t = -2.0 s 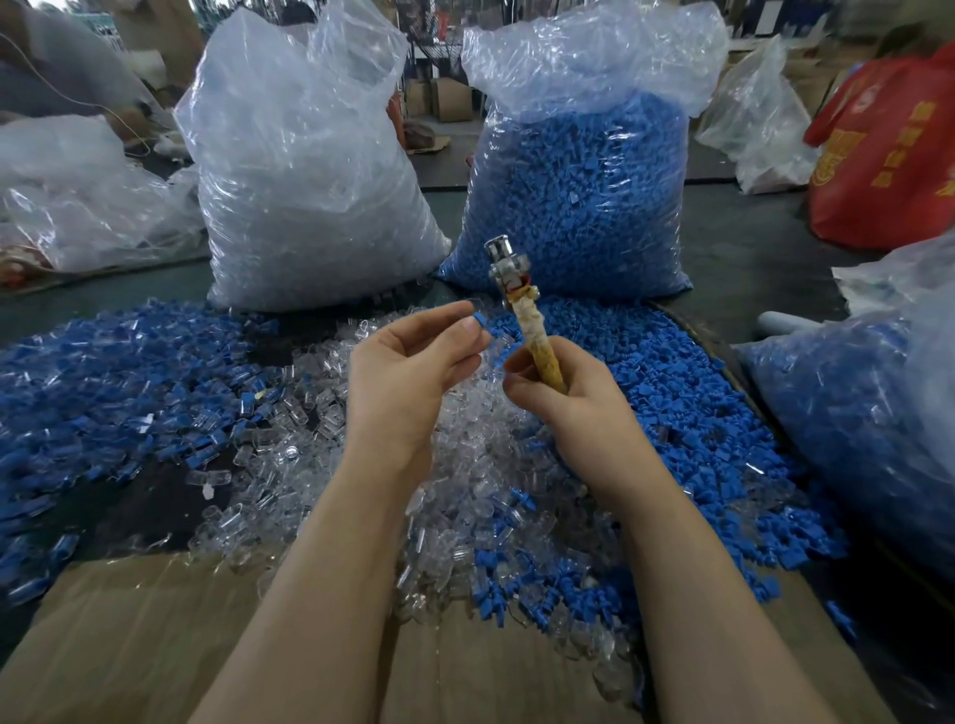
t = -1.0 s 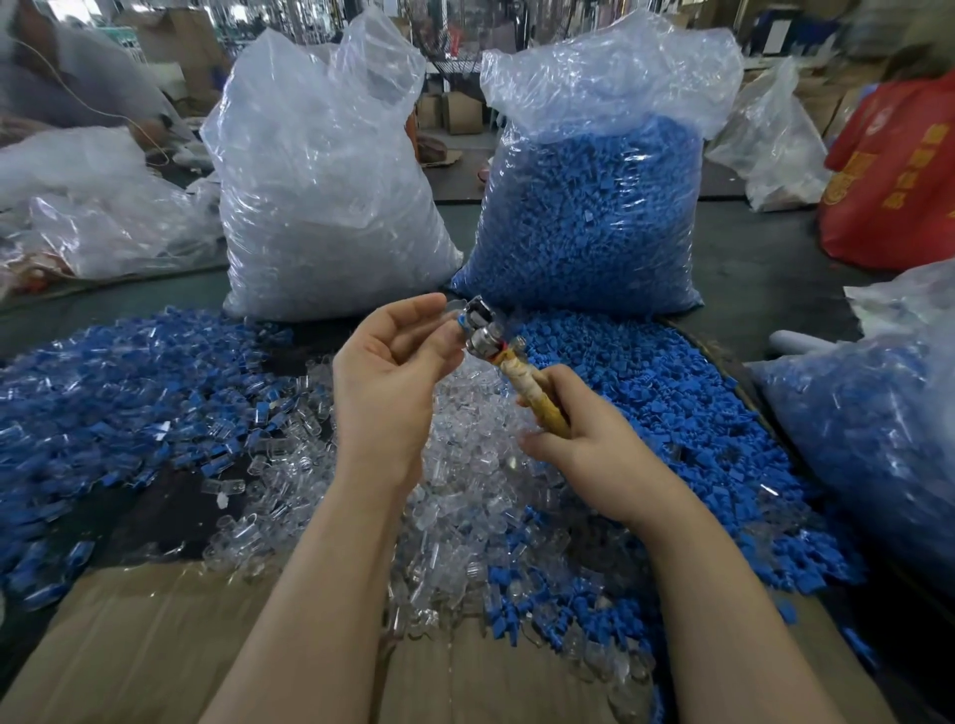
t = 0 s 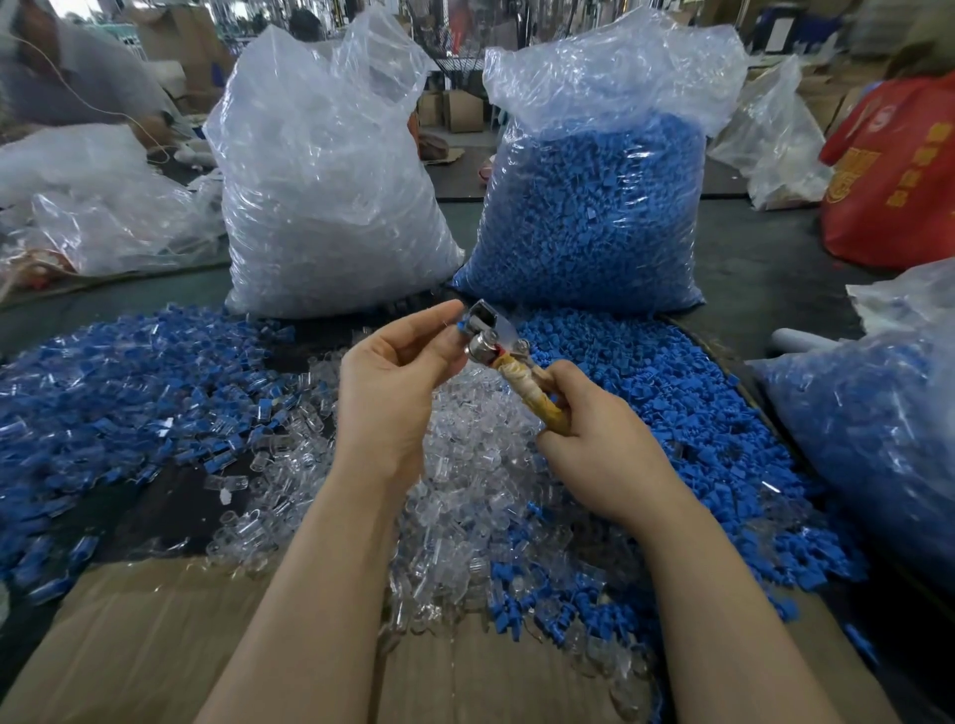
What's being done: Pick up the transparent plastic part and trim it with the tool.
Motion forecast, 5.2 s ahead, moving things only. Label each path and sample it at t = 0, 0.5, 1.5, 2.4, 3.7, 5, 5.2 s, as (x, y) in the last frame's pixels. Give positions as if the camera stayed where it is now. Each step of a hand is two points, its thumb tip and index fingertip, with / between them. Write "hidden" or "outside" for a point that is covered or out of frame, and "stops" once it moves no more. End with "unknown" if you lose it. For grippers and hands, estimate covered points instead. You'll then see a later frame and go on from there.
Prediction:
metal pliers with yellow taped handle: (509, 366) (569, 362) (572, 386) (573, 320) (573, 313) (544, 323) (546, 322)
small transparent plastic part with blue insert: (464, 321) (269, 371) hidden hidden hidden hidden hidden
small transparent plastic part with blue insert: hidden hidden hidden (489, 363) (517, 363) stops
left hand: (459, 334)/(461, 307) (259, 373)/(278, 362) (466, 418)/(462, 410) (491, 372)/(483, 360) (511, 385)/(517, 356) (517, 375)/(518, 349) (512, 372)/(513, 350)
right hand: (540, 434)/(538, 412) (602, 400)/(614, 395) (610, 426)/(627, 420) (561, 371)/(565, 377) (524, 366)/(539, 365) (527, 368)/(529, 384) (524, 370)/(523, 374)

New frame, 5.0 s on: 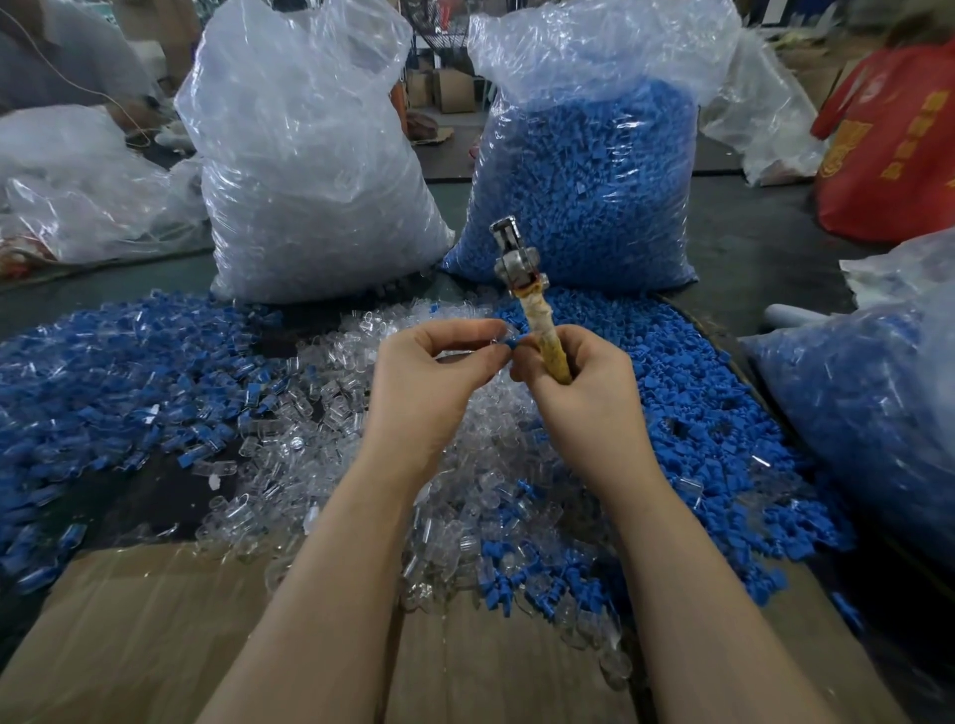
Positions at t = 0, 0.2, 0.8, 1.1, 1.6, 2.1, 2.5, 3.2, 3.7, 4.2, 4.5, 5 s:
metal pliers with yellow taped handle: (533, 300) (534, 298) (516, 334) (511, 341) (510, 348) (511, 352) (508, 352) (575, 360) (577, 373) (572, 354) (570, 322) (582, 289)
small transparent plastic part with blue insert: (504, 337) (499, 337) (455, 304) (454, 303) (458, 307) (457, 307) (451, 310) hidden hidden hidden hidden hidden
small transparent plastic part with blue insert: hidden hidden hidden hidden hidden hidden hidden hidden hidden (442, 378) (477, 348) (484, 335)
left hand: (506, 353)/(506, 327) (500, 350)/(500, 328) (462, 314)/(447, 293) (457, 314)/(442, 288) (457, 322)/(445, 288) (460, 324)/(448, 289) (447, 325)/(446, 296) (189, 393)/(203, 376) (436, 376)/(437, 355) (451, 379)/(447, 371) (475, 359)/(472, 340) (477, 335)/(479, 328)
right hand: (516, 346)/(518, 362) (512, 348)/(512, 352) (513, 400)/(522, 386) (513, 411)/(527, 392) (520, 412)/(532, 389) (543, 413)/(537, 395) (532, 413)/(535, 389) (607, 397)/(626, 389) (605, 411)/(629, 389) (605, 391)/(618, 384) (574, 360)/(596, 356) (537, 344)/(549, 334)

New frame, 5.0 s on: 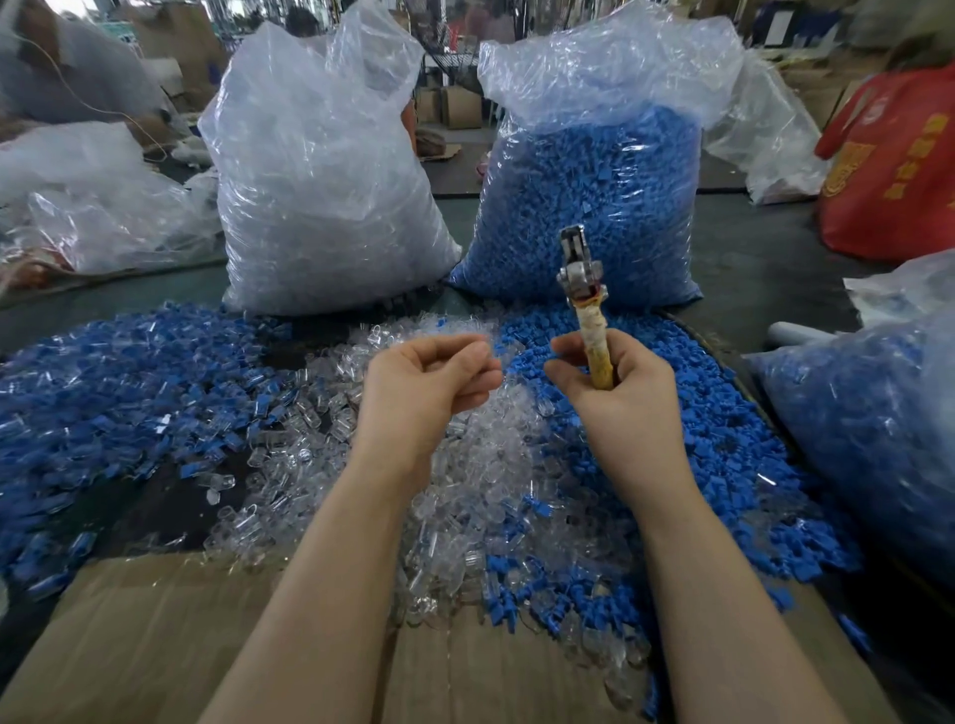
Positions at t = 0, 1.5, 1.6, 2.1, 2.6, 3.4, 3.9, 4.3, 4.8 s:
metal pliers with yellow taped handle: (588, 307) (563, 314) (560, 314) (552, 315) (560, 310) (550, 317) (553, 315) (555, 314) (533, 343)
small transparent plastic part with blue insert: (491, 351) (517, 346) (517, 347) (513, 347) (506, 337) (510, 348) (511, 349) (514, 347) (481, 323)
left hand: (484, 350)/(486, 343) (518, 368)/(515, 343) (519, 369)/(516, 342) (522, 365)/(513, 340) (508, 354)/(500, 332) (514, 362)/(506, 335) (516, 362)/(509, 333) (515, 360)/(510, 332) (478, 333)/(473, 322)
right hand: (543, 360)/(555, 350) (531, 357)/(546, 350) (530, 357)/(548, 352) (531, 361)/(539, 355) (530, 359)/(540, 363) (525, 354)/(532, 373) (529, 352)/(531, 380) (530, 352)/(527, 380) (522, 403)/(527, 397)

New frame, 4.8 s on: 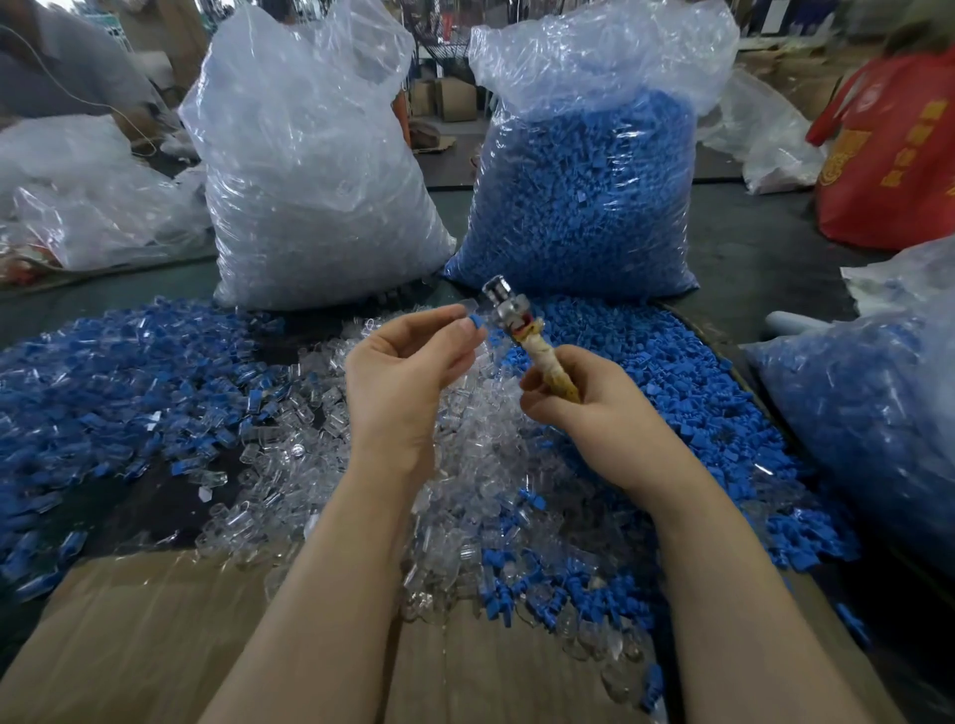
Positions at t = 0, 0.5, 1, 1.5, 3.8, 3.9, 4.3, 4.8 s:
metal pliers with yellow taped handle: (528, 334) (518, 351) (530, 321) (521, 324) (568, 376) stops
small transparent plastic part with blue insert: (475, 315) (461, 309) (506, 346) (502, 345) hidden hidden hidden hidden
left hand: (472, 324)/(466, 314) (466, 324)/(460, 313) (504, 363)/(502, 352) (499, 361)/(498, 350) unknown
right hand: (517, 396)/(522, 390) (509, 406)/(521, 400) (508, 361)/(524, 373) (508, 370)/(517, 375) (598, 408)/(620, 398) (599, 410)/(623, 395) (595, 415)/(618, 398) (598, 411)/(612, 382)

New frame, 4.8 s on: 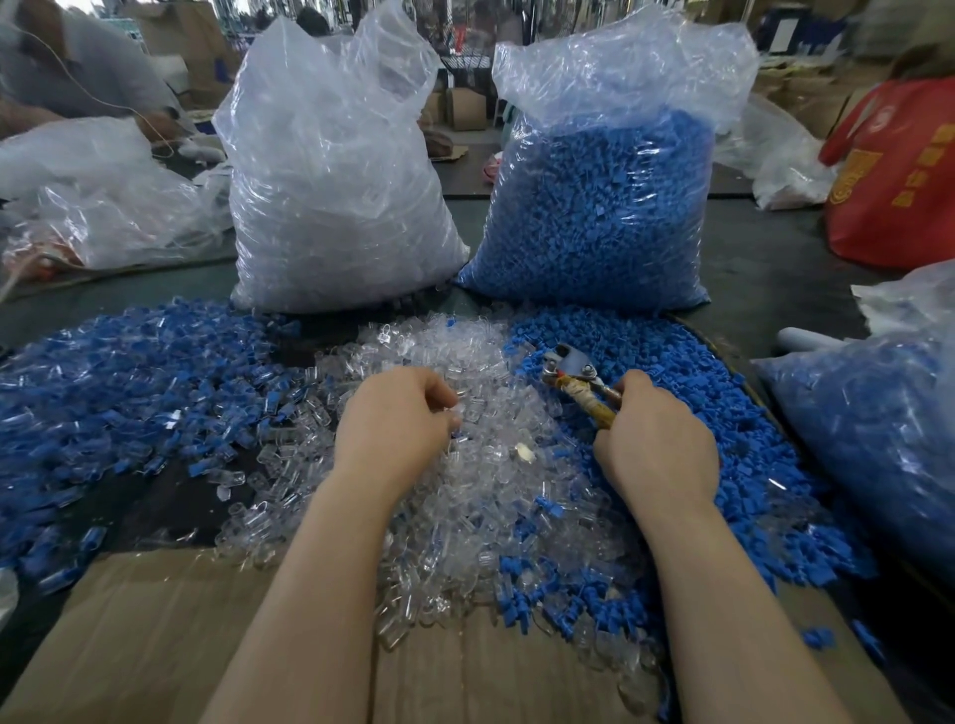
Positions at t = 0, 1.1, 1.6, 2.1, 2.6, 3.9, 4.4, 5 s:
metal pliers with yellow taped handle: (579, 387) (580, 373) (589, 325) (554, 336) stops
small transparent plastic part with blue insert: (452, 409) (474, 354) (499, 362) (508, 364) (515, 367) (522, 363) (515, 356) (505, 353)
left hand: (457, 412)/(455, 398) (475, 362)/(470, 350) (502, 374)/(504, 348) (520, 383)/(509, 349) (525, 386)/(523, 349) (532, 382)/(530, 348) (517, 371)/(521, 343) (509, 368)/(507, 348)
right hand: (612, 421)/(625, 393) (611, 407)/(622, 408) (561, 362)/(573, 373) (530, 372)/(549, 383) (532, 374)/(553, 390) (534, 369)/(540, 373) stops

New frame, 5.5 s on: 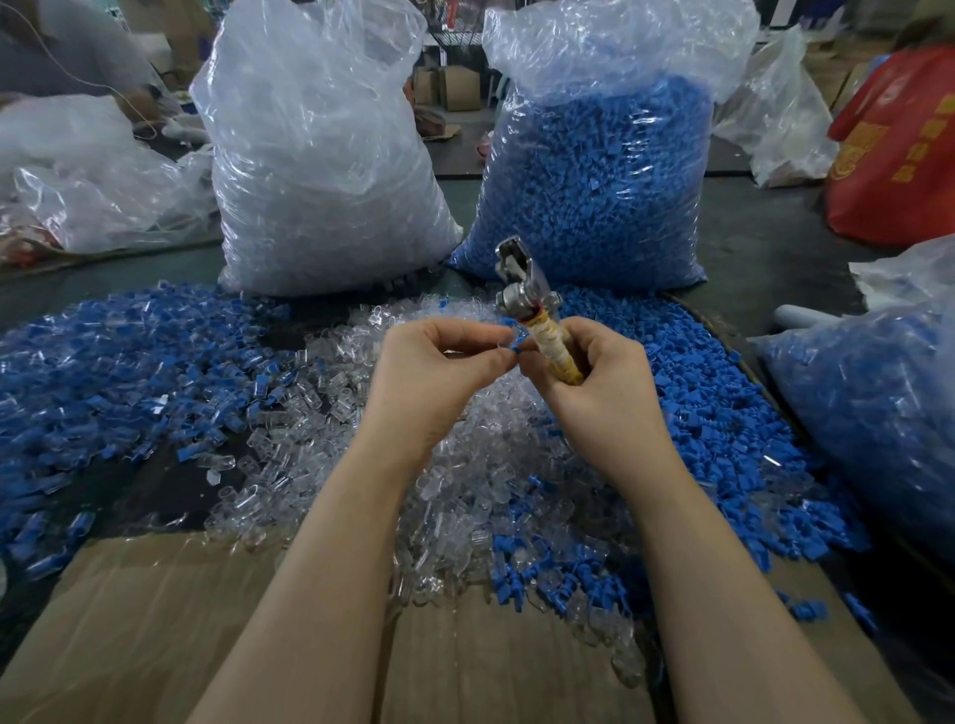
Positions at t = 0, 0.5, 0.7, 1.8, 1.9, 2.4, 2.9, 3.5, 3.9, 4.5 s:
metal pliers with yellow taped handle: (539, 318) (542, 318) (545, 323) (530, 359) (530, 359) (529, 361) (555, 345) (588, 367) (586, 370) (576, 368)
small transparent plastic part with blue insert: (512, 342) (513, 342) (490, 318) (483, 317) (483, 318) (482, 319) (330, 314) hidden hidden hidden
left hand: (506, 359)/(513, 339) (507, 355)/(511, 337) (497, 342)/(484, 313) (481, 334)/(467, 291) (484, 333)/(470, 291) (486, 331)/(481, 285) (331, 314)/(342, 313) (314, 311)/(326, 308) (444, 394)/(452, 353) (464, 369)/(468, 344)
right hand: (519, 353)/(523, 358) (521, 354)/(524, 360) (528, 370)/(535, 372) (534, 406)/(539, 389) (542, 407)/(539, 390) (549, 407)/(539, 387) (564, 371)/(577, 352) (616, 401)/(637, 390) (616, 401)/(633, 390) (606, 401)/(622, 404)

